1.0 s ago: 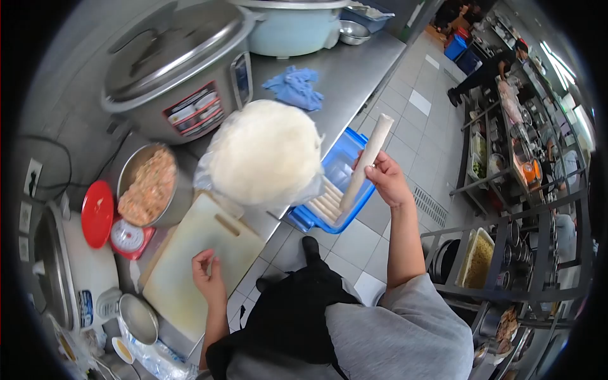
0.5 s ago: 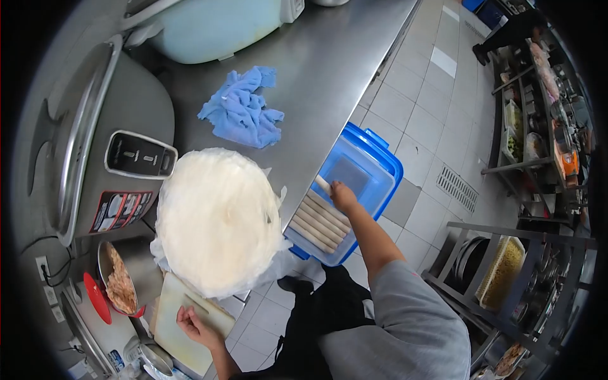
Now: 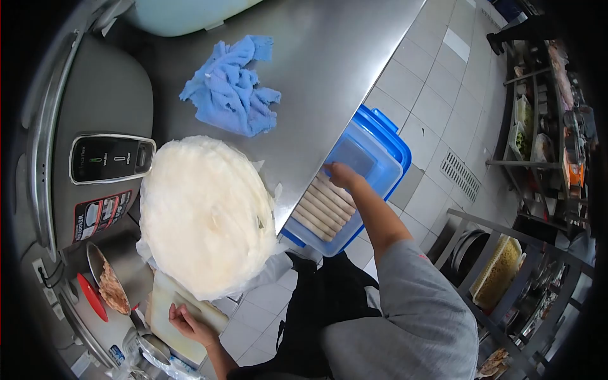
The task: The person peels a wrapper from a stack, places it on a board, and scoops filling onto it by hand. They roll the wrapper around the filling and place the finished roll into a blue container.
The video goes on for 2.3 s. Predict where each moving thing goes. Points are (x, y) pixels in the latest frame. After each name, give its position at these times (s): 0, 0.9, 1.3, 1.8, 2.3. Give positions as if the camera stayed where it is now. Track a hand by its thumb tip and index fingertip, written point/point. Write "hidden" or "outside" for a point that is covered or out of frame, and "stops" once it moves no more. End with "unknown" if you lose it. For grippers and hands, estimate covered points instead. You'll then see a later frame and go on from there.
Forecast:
thin round white wrapper: (206, 216) (206, 216) (206, 216) (204, 203) (258, 135)
left hand: (182, 310)/(173, 305) (185, 313)/(173, 308) (178, 347)/(166, 340) (172, 353)/(161, 341) (188, 334)/(174, 321)
right hand: (334, 175)/(320, 167) (359, 179)/(356, 162) (194, 305)/(178, 297) (184, 294)/(181, 284) (270, 131)/(254, 128)

